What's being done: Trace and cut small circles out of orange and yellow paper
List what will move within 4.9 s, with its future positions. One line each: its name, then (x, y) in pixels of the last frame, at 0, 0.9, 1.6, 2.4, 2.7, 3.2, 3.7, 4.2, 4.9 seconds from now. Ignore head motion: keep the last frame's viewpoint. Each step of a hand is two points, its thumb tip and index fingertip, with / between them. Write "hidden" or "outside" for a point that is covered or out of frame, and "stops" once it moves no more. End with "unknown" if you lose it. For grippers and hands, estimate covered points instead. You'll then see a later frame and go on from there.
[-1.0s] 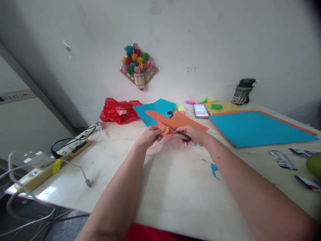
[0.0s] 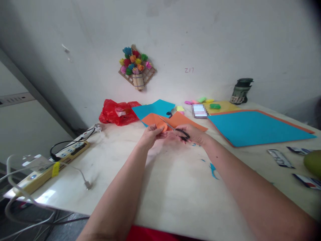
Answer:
left hand: (165, 127)/(163, 129) (166, 129)/(166, 133) (166, 129)/(166, 134) (166, 132)/(168, 135) (166, 132)/(168, 135) (165, 130)/(166, 136) (164, 132)/(165, 137) (164, 134)/(167, 137) (164, 136)/(166, 139)
right hand: (172, 132)/(178, 137) (177, 135)/(182, 139) (175, 135)/(180, 139) (175, 135)/(179, 139) (176, 135)/(178, 138) (175, 136)/(178, 139) (175, 138)/(175, 139) (175, 140)/(174, 141) (174, 141)/(174, 141)

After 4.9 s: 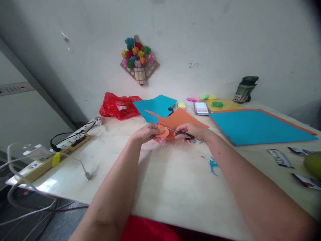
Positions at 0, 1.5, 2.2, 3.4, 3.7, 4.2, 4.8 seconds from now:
left hand: (164, 132)/(166, 134) (164, 122)/(161, 123) (166, 124)/(162, 124) (166, 127)/(164, 127) (165, 127)/(164, 128) (166, 128)/(164, 128) (164, 128)/(164, 130)
right hand: (174, 137)/(174, 137) (171, 129)/(175, 133) (173, 130)/(176, 134) (173, 132)/(174, 135) stops

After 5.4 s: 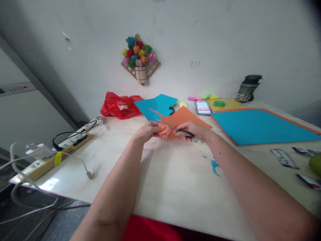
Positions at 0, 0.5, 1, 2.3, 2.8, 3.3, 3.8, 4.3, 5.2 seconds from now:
left hand: (165, 128)/(165, 131) (164, 127)/(164, 130) (164, 128)/(163, 131) (163, 122)/(160, 124) (164, 121)/(161, 123) (166, 124)/(164, 127) stops

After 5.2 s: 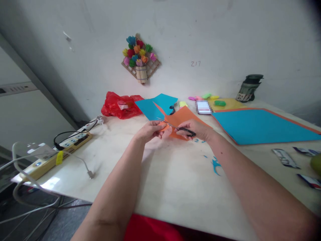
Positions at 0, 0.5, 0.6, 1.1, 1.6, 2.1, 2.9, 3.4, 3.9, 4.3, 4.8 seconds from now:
left hand: (166, 125)/(165, 128) (165, 125)/(165, 128) (165, 125)/(165, 128) (165, 126)/(165, 129) (165, 126)/(164, 128) (163, 120)/(162, 122) (166, 120)/(166, 121) stops

